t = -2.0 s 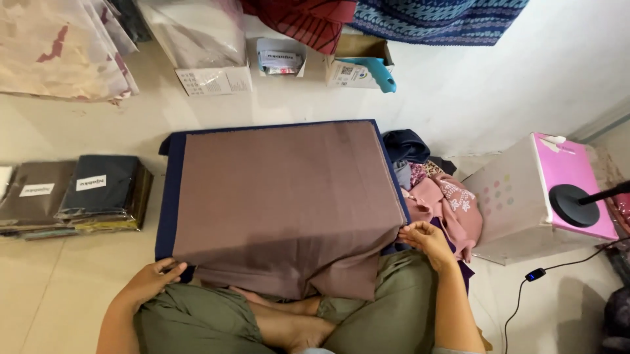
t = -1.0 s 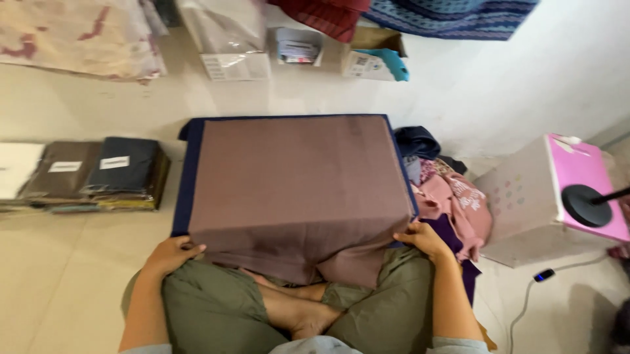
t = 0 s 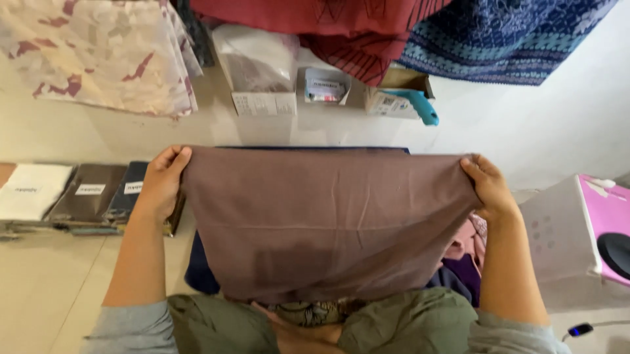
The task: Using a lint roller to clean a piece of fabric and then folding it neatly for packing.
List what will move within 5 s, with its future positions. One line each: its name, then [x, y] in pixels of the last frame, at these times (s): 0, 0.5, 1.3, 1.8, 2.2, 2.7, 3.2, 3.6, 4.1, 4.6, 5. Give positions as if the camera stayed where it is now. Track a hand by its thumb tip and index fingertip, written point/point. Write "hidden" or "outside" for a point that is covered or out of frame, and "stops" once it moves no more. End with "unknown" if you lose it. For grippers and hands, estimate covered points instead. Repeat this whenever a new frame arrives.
mauve-brown fabric: [325, 218] [320, 212] [318, 204] [317, 202] [314, 214] [317, 218] [321, 206] stops
left hand: [189, 150]/[192, 156] [226, 150]/[222, 146] [280, 164]/[278, 148] [217, 191]/[210, 181] [215, 246]/[202, 249] [207, 247]/[198, 254] [279, 225]/[274, 209] [219, 218]/[204, 207] [243, 185]/[240, 170] [304, 180]/[301, 164] [236, 161]/[219, 148]
right hand: [462, 160]/[460, 160] [414, 156]/[415, 156] [361, 164]/[359, 148] [419, 204]/[421, 200] [416, 253]/[431, 254] [433, 255]/[438, 250] [326, 240]/[324, 229] [411, 214]/[421, 203] [372, 187]/[374, 173] [322, 196]/[319, 178] [398, 170]/[405, 155]

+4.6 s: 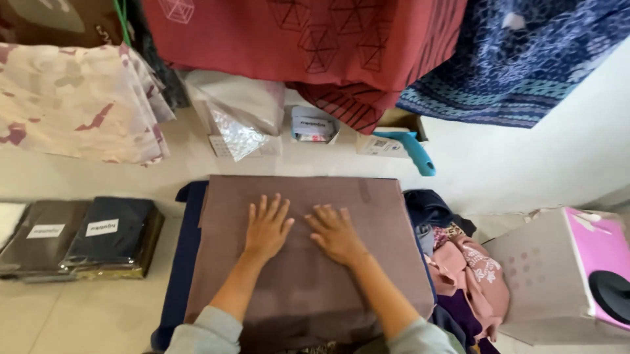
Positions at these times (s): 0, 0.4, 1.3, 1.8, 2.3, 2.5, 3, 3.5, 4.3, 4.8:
blue-handled lint roller: [409, 144] [409, 144] [404, 142] [320, 268] [227, 209] [221, 201] [316, 289] [281, 206] [321, 185] [341, 186]
left hand: [292, 220]/[288, 202] [217, 199]/[197, 185] [218, 236]/[203, 218] [222, 275]/[214, 255] [215, 276]/[209, 258] [216, 278]/[207, 258] [220, 274]/[212, 255] [218, 275]/[209, 257] [217, 276]/[208, 258] [247, 256]/[235, 234]
right hand: [311, 237]/[307, 217] [390, 204]/[397, 187] [394, 150]/[415, 139] [341, 301]/[342, 270] [232, 226]/[229, 208] [227, 217]/[224, 199] [324, 322]/[326, 292] [285, 230]/[288, 208] [325, 205]/[327, 186] unknown

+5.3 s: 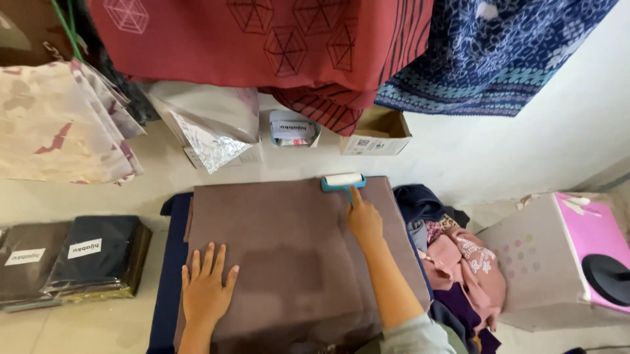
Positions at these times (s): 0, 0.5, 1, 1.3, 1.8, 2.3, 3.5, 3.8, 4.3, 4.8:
blue-handled lint roller: [346, 188] [412, 302] [379, 186] [413, 264] [317, 282] [325, 273] [388, 144] [393, 139] stops
left hand: [236, 268]/[222, 246] [238, 266]/[224, 243] [235, 267]/[221, 244] [235, 265]/[222, 243] [217, 277]/[213, 256] [219, 286]/[210, 265] [216, 282]/[208, 261] [205, 296]/[208, 279] [175, 341]/[171, 345] [196, 352]/[177, 353]
right hand: [351, 209]/[353, 189] [419, 336]/[421, 304] [384, 204]/[386, 186] [421, 293]/[422, 269] [339, 299]/[327, 282] [347, 284]/[332, 268] [401, 178]/[405, 153] [414, 244]/[414, 227] [427, 293]/[435, 293] [419, 307]/[437, 292]

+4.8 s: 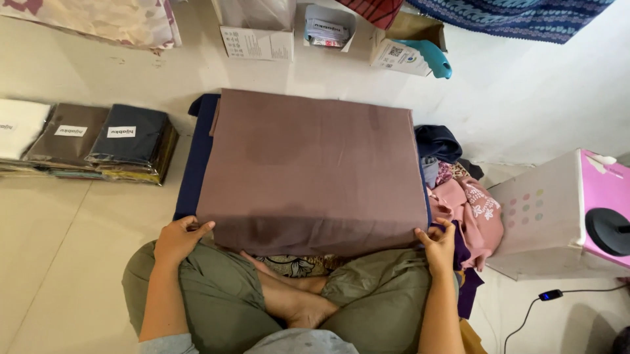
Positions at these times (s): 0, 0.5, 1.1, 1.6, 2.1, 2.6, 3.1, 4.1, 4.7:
mauve-brown fabric: [315, 171] [312, 172] [310, 173] [313, 171] [319, 174] [325, 163] [321, 157] [312, 158] [312, 158]
left hand: [217, 223]/[200, 226] [213, 224]/[200, 229] [210, 225]/[199, 235] [210, 224]/[198, 221] [194, 156]/[197, 165] [224, 82]/[217, 89] [236, 99]/[226, 104] [236, 126]/[222, 115] [240, 178]/[226, 161]
right hand: [417, 229]/[438, 219] [415, 229]/[420, 227] [414, 229]/[423, 224] [416, 227]/[415, 223] [445, 181]/[445, 184] [431, 108]/[433, 108] [408, 119]/[412, 126] [394, 136]/[404, 122] [415, 190]/[424, 179]

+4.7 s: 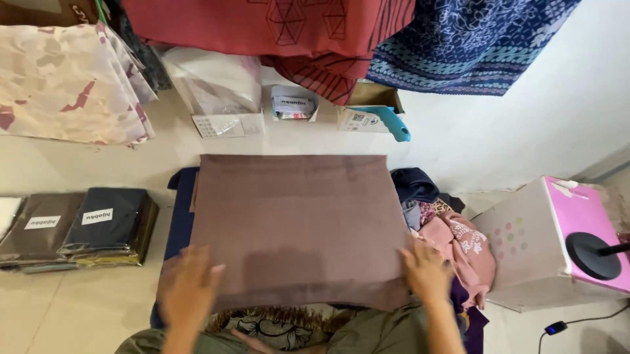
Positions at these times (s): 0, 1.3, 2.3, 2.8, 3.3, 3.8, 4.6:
blue-handled lint roller: [387, 116] [387, 116] [394, 96] [256, 233] [237, 207] [274, 225] hidden
left hand: [222, 265]/[207, 247] [185, 310]/[181, 331] [219, 254]/[209, 239] [215, 253]/[205, 235] [215, 253]/[204, 236] [230, 241]/[221, 217] [240, 236]/[229, 217]
right hand: [400, 250]/[407, 235] [419, 283]/[430, 282] [402, 120]/[406, 103] [265, 255]/[262, 236] [244, 227]/[243, 210] [278, 250]/[282, 228] unknown

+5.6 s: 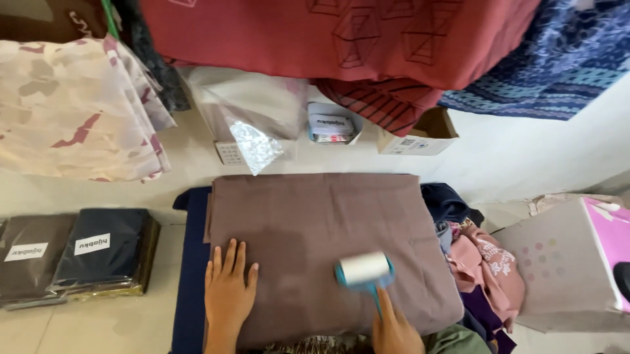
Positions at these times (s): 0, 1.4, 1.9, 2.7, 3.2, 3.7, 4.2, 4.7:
blue-handled lint roller: [370, 282] [381, 196] [432, 318] [436, 265] [341, 300] [366, 283] [474, 267] [438, 152]
left hand: [256, 267]/[243, 244] [250, 271]/[237, 248] [251, 269]/[237, 245] [251, 269]/[238, 246] [241, 286]/[236, 262] [238, 293]/[232, 268] [237, 293]/[230, 268] [190, 329]/[195, 331]
right hand: [371, 303]/[373, 272] [382, 219]/[387, 198] [435, 346]/[441, 319] [442, 295]/[445, 272] [364, 318]/[350, 301] [388, 292]/[374, 278] [506, 280]/[486, 259] [466, 177]/[458, 152]

